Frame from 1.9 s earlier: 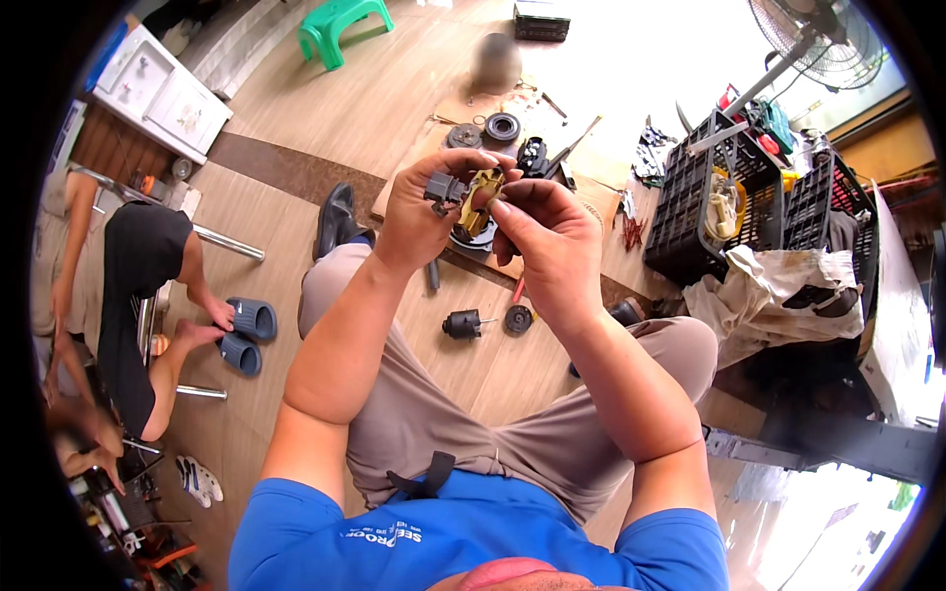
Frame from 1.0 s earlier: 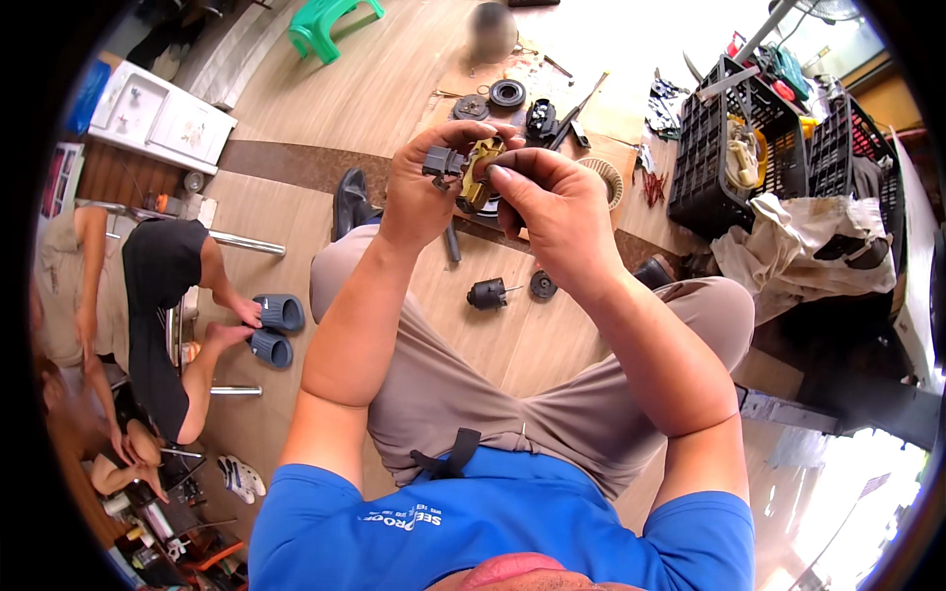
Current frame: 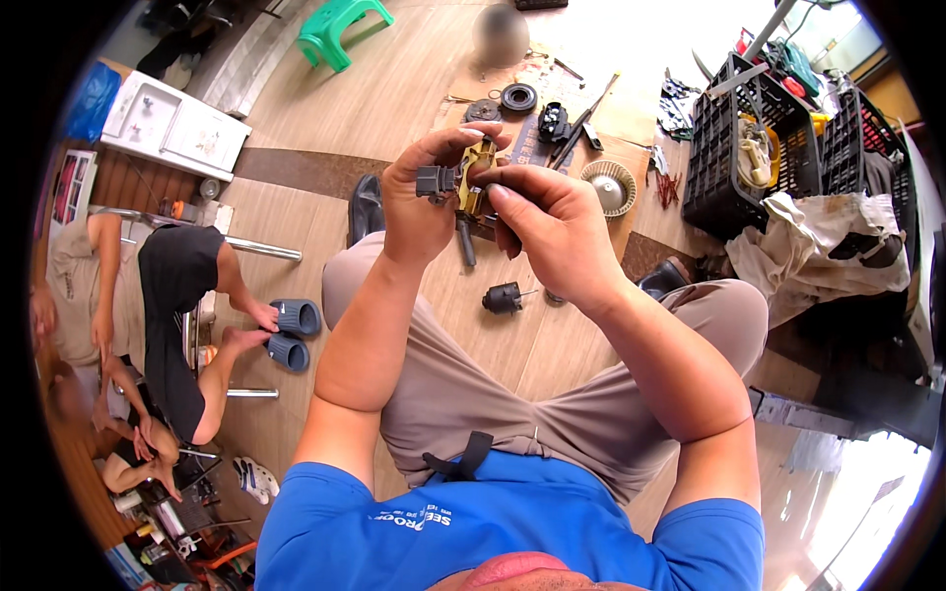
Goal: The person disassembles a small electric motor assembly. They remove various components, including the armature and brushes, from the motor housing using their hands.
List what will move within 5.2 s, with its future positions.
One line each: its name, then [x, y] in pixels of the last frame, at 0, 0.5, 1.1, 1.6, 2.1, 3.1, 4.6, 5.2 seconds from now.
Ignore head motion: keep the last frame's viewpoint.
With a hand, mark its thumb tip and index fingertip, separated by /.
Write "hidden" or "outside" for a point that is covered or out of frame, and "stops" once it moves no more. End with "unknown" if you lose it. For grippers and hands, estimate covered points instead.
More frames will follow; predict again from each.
yellow motor brush holder plate with black connector: [470, 176] [462, 161] [470, 163] [487, 176] [487, 185] [486, 187] [483, 188] [485, 201]
left hand: [485, 172]/[478, 135] [460, 147]/[445, 118] [449, 153]/[448, 120] [481, 181]/[490, 135] [496, 185]/[503, 146] [496, 191]/[496, 151] [486, 183]/[488, 148] [496, 197]/[509, 162]
right hand: [495, 190]/[473, 185] [480, 204]/[496, 179] [498, 197]/[503, 177] [516, 190]/[505, 184] [509, 204]/[497, 197] [508, 199]/[508, 191] [507, 196]/[504, 177] [513, 204]/[506, 184]

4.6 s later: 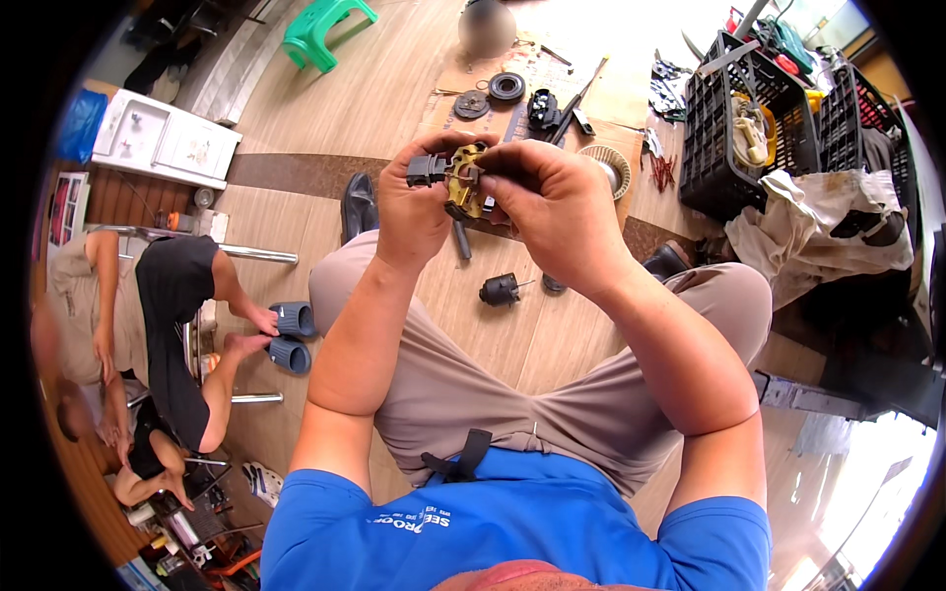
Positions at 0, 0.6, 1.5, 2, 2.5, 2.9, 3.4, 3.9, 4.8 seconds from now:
yellow motor brush holder plate with black connector: [463, 179] [465, 193] [461, 197] [461, 202] [460, 202] [458, 203] [458, 204] [454, 178] [501, 173]
left hand: [467, 174]/[467, 137] [477, 188]/[490, 151] [470, 186]/[490, 149] unknown
right hand: [488, 186]/[484, 166] [495, 194]/[485, 174] [490, 200]/[491, 190] [498, 201]/[493, 189] [490, 211]/[488, 199] [489, 211]/[485, 196] [486, 216]/[484, 198] [470, 233]/[470, 191] [508, 183]/[499, 183]

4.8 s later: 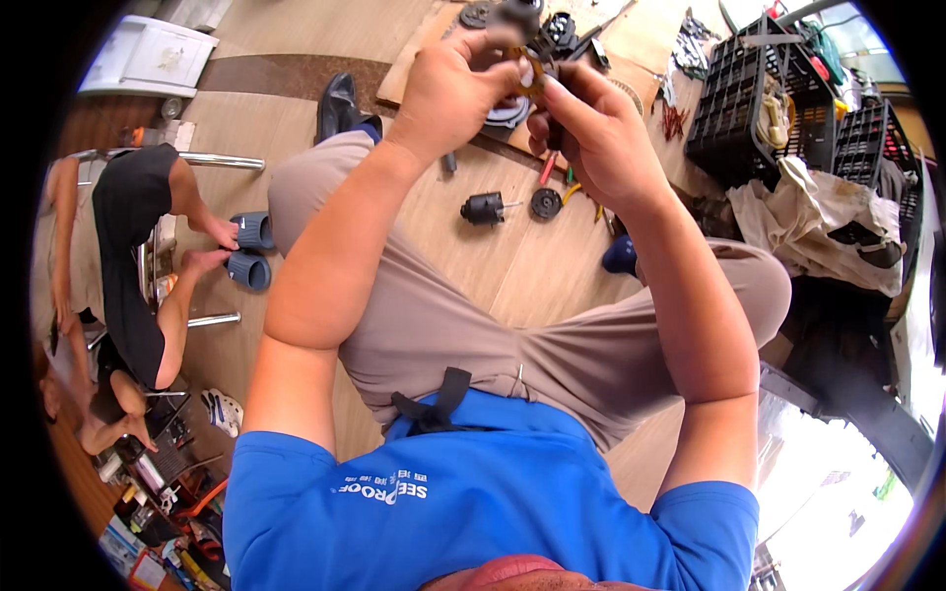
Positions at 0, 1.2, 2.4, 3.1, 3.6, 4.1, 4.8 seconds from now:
yellow motor brush holder plate with black connector: [529, 74] [557, 114] [559, 103] [547, 136] [496, 232] [477, 283] [578, 127]
left hand: [519, 65]/[521, 54] [525, 104]/[563, 75] [506, 68]/[552, 56] [487, 102]/[558, 78] [426, 176]/[538, 135] [408, 255]/[528, 196] [499, 102]/[565, 81]
right hand: [542, 84]/[528, 83] [624, 120]/[555, 108] [608, 103]/[553, 103] [623, 139]/[552, 122] [550, 291]/[522, 220] [535, 337]/[512, 272] [637, 122]/[594, 141]

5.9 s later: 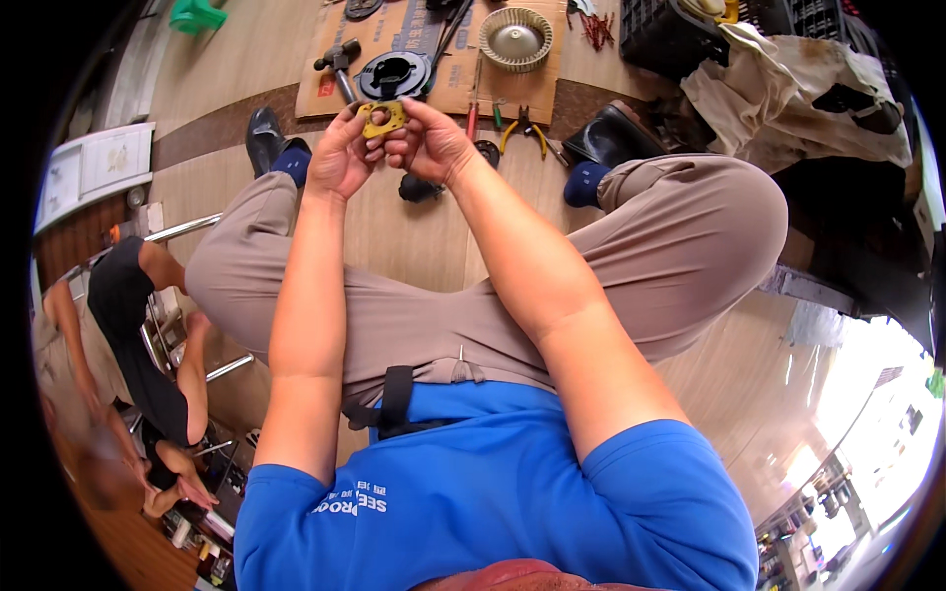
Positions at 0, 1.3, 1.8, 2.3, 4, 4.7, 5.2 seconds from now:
yellow motor brush holder plate with black connector: [381, 118] [411, 171] [411, 160] [414, 140] [413, 126] [412, 128] [415, 117]
left hand: [355, 116]/[373, 105] [403, 173]/[401, 175] [410, 154]/[408, 147] [392, 129]/[411, 122] [393, 122]/[406, 115] [389, 124]/[406, 119] [392, 113]/[410, 111]
right hand: [406, 98]/[379, 118] [406, 174]/[412, 180] [415, 157]/[415, 164] [428, 134]/[417, 142] [424, 120]/[415, 127] [423, 120]/[415, 127] [424, 106]/[415, 110]

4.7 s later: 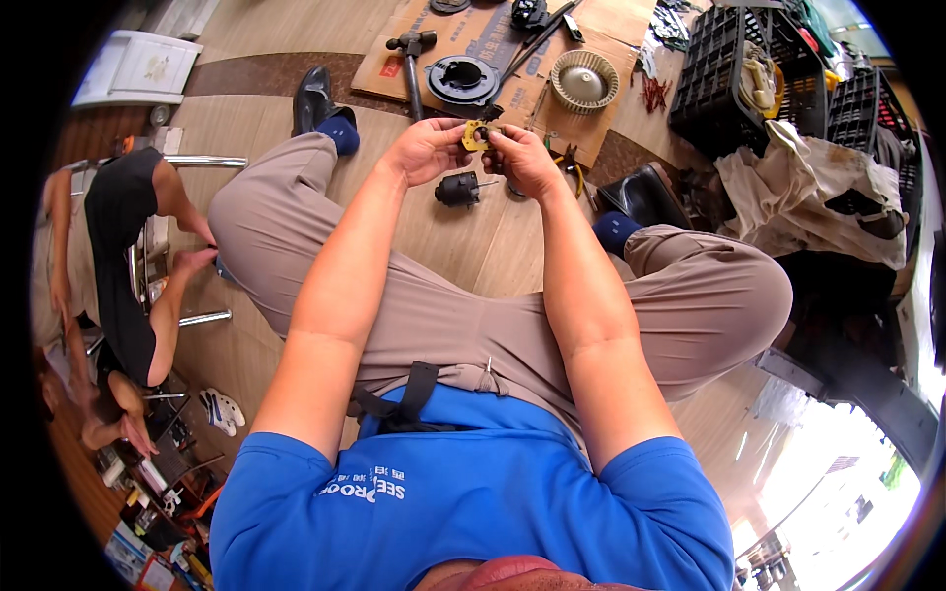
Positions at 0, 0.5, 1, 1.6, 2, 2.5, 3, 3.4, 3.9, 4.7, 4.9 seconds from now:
left hand: [461, 124]/[476, 125] [470, 115]/[486, 118] [481, 112]/[483, 111] [468, 118]/[468, 115] [466, 115]/[467, 114] [468, 115]/[468, 116] [470, 121]/[468, 118] [469, 119]/[469, 118] [466, 116]/[469, 118] [472, 121]/[474, 124] [477, 123]/[479, 127]
right hand: [491, 130]/[480, 135] [499, 118]/[489, 119] [491, 114]/[479, 113] [486, 111]/[479, 116] [479, 123]/[479, 109] [473, 125]/[468, 112] [474, 127]/[469, 115] [471, 127]/[468, 114] [471, 131]/[469, 115] [476, 130]/[473, 117] [480, 136]/[480, 124]

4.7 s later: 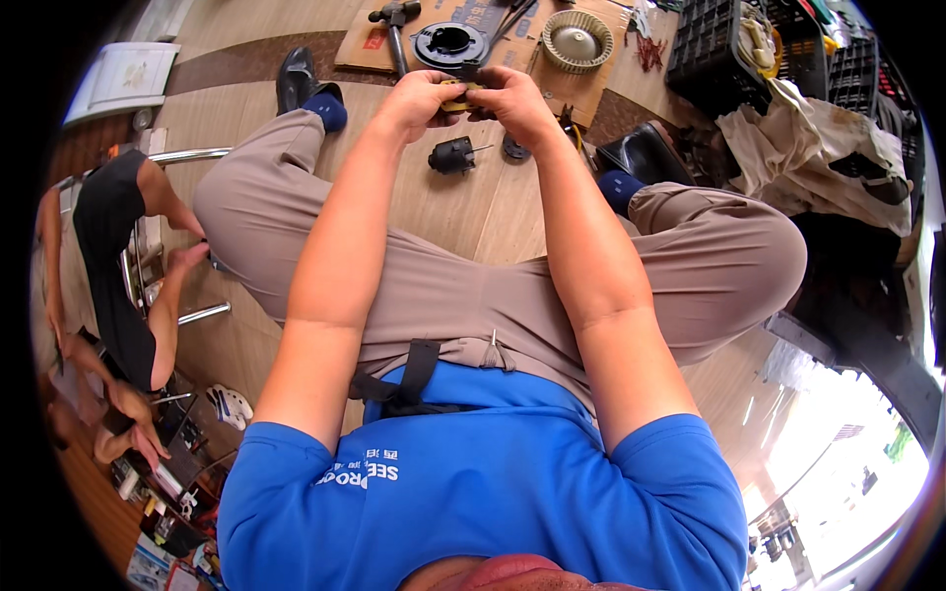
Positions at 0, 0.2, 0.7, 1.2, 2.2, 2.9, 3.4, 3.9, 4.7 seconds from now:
yellow motor brush holder plate with black connector: [457, 99] [463, 102] [472, 115] [474, 113] [467, 107] stops
left hand: [463, 83]/[465, 86] [467, 84]/[470, 89] [475, 98]/[479, 106] [476, 98]/[480, 102] [472, 94]/[472, 97] stops
right hand: [467, 91]/[463, 79] [472, 97]/[471, 86] [480, 110]/[479, 103] [483, 106]/[481, 100] [477, 103]/[474, 98] stops

